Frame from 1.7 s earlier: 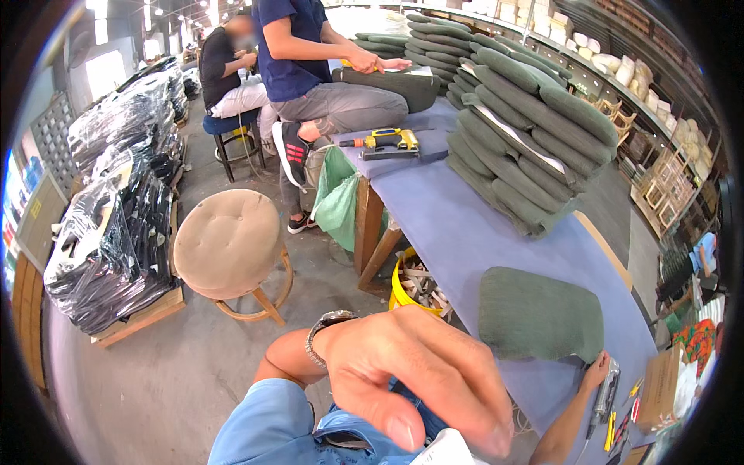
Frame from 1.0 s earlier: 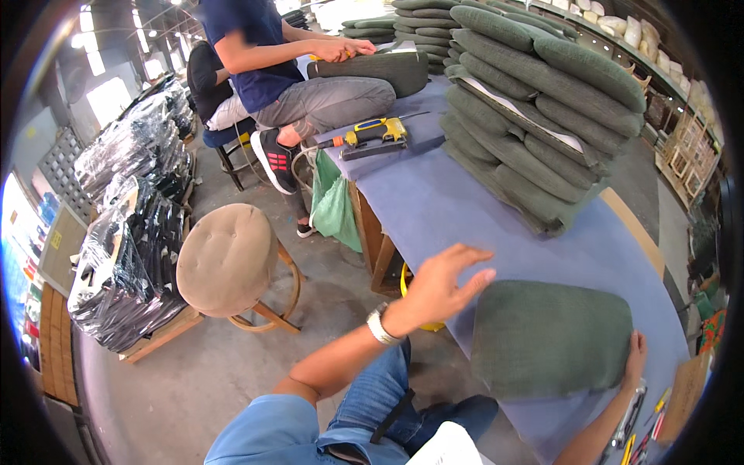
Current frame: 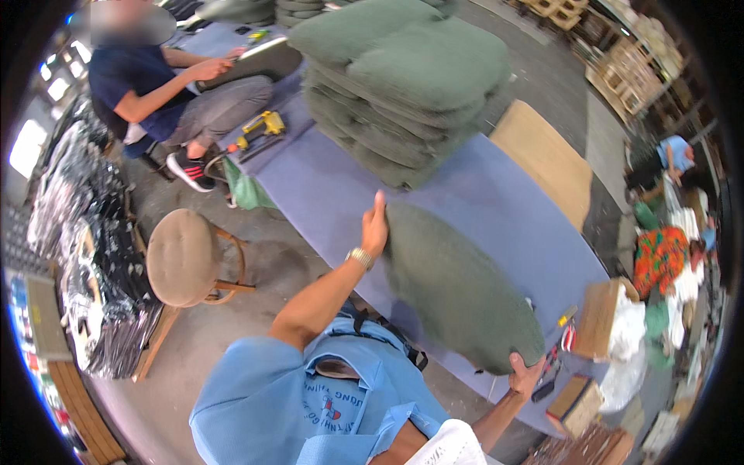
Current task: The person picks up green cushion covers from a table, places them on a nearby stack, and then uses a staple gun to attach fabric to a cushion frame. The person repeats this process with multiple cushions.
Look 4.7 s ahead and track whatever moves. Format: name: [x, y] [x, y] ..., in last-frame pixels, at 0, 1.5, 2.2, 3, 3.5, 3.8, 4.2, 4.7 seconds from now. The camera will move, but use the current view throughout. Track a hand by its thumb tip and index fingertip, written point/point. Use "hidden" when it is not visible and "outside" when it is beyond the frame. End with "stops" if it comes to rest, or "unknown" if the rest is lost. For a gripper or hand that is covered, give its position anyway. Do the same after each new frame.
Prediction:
green cushion: [459, 287] [417, 238] [433, 237] [401, 281] [496, 182] [462, 9] outside [368, 9]
left hand: [379, 193]/[394, 214] [358, 277]/[366, 239] [452, 232]/[450, 203] [343, 263]/[320, 239] [404, 207]/[366, 123] [365, 88]/[324, 12] outside [325, 14]/[318, 12]
right hand: [513, 358]/[532, 336] [465, 173]/[456, 188] [460, 190]/[448, 204] [475, 299]/[473, 294] [588, 257]/[581, 233] [545, 77]/[534, 55] outside/[463, 2] [418, 12]/[456, 23]

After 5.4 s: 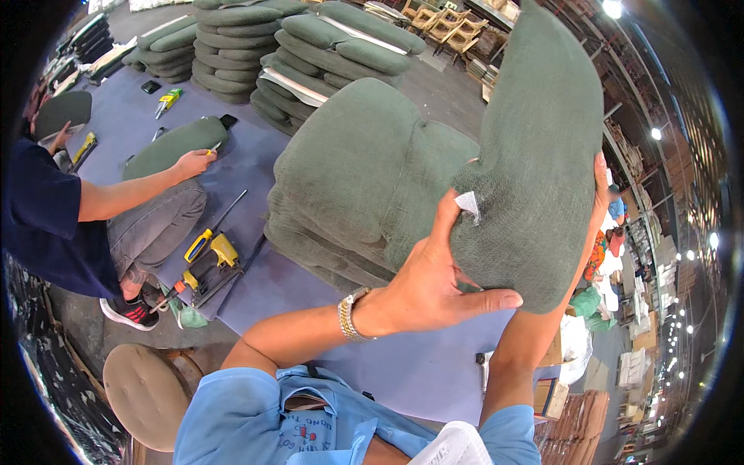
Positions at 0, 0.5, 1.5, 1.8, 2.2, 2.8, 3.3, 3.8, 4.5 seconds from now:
green cushion: [537, 174] [457, 211] [494, 224] [518, 200] [465, 181] [348, 188] [358, 166] [349, 266] [340, 389]
green cushion: [343, 151] [343, 151] [343, 151] [343, 151] [343, 151] [399, 193] [452, 236] hidden hidden
left hand: [511, 297]/[469, 169] [432, 276]/[408, 238] [454, 309]/[421, 246] [458, 304]/[402, 190] [401, 285]/[337, 177] [288, 216]/[254, 198] [242, 258]/[267, 241] [161, 269]/[189, 251] [197, 411]/[217, 394]
right hand: [600, 155]/[580, 144] [506, 190]/[504, 194] [561, 141]/[546, 142] [603, 123]/[584, 121] [557, 77]/[540, 79] [449, 74]/[433, 89] [490, 83]/[457, 85] [586, 238]/[555, 217] [482, 366]/[457, 356]

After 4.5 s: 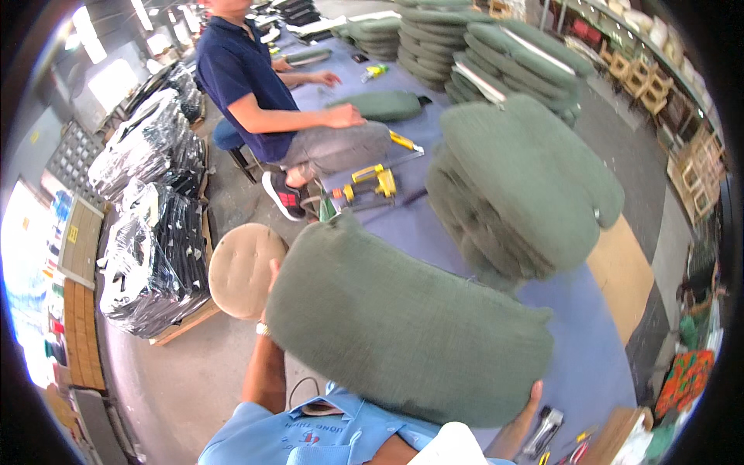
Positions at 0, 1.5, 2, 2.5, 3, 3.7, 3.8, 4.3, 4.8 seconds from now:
green cushion: [407, 325] [462, 362] [419, 352] [275, 326] [221, 386] [206, 428] [207, 434] outside outside
left hand: [279, 281]/[306, 285] [400, 289]/[407, 297] [328, 326]/[348, 333] [217, 365]/[239, 356] [225, 448]/[234, 431] outside outside outside outside
right hand: [542, 385]/[528, 368] [539, 394]/[542, 386] [519, 338]/[532, 327] [318, 253]/[326, 249] [181, 315]/[191, 305] [168, 380]/[176, 374] [169, 393]/[177, 387] [195, 448]/[199, 438] outside/[237, 464]

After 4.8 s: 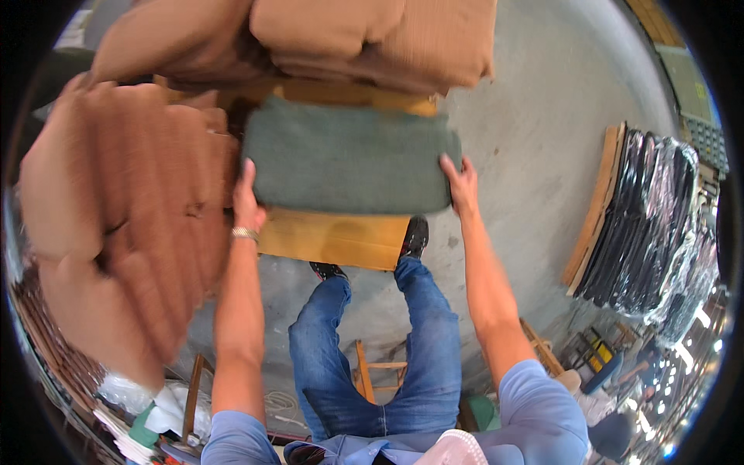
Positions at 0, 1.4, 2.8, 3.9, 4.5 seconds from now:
left hand: [248, 158]/[258, 156] [462, 374]/[462, 358] outside outside outside
right hand: [442, 157]/[446, 154] [414, 441]/[416, 440] outside outside outside

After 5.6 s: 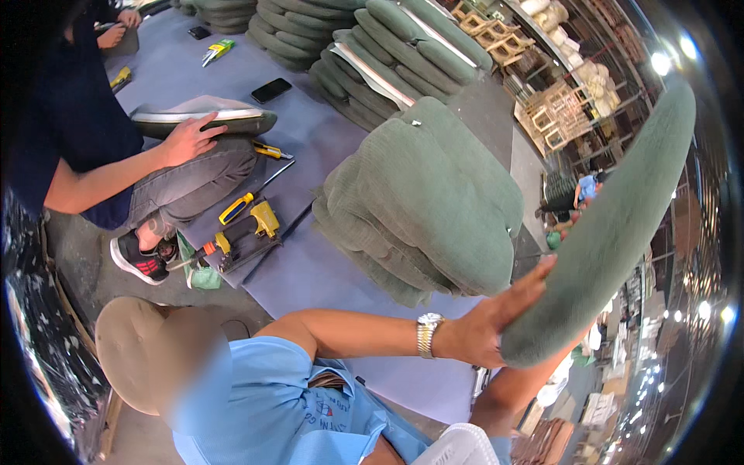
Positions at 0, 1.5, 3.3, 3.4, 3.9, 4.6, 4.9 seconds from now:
green cushion: [604, 232] [456, 191] [299, 421] [282, 435] outside outside outside
left hand: [531, 358]/[550, 278] [403, 109]/[401, 102] outside/[248, 443] outside/[248, 460] outside outside outside
right hand: [615, 231]/[597, 209] [529, 256]/[524, 251] [353, 321]/[338, 304] [313, 344]/[299, 328] [209, 419]/[200, 390] outside outside

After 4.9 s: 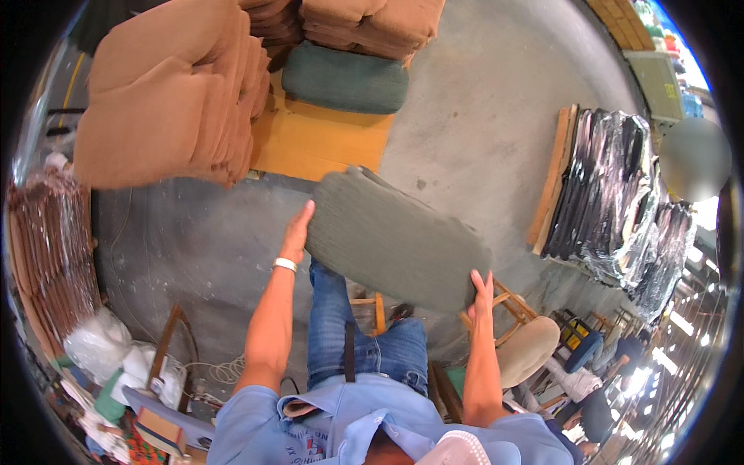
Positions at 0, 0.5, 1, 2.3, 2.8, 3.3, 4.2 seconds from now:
green cushion: [398, 242] [327, 145] [326, 147] hidden hidden hidden hidden
left hand: [312, 203]/[318, 205] [260, 125]/[262, 138] [260, 130]/[260, 142] [482, 390]/[481, 385] [462, 376]/[460, 369] [455, 440]/[453, 435] outside
right hand: [474, 273]/[483, 266] [383, 153]/[389, 151] [379, 154]/[387, 151] [391, 403]/[391, 399] [394, 420]/[393, 415] outside outside

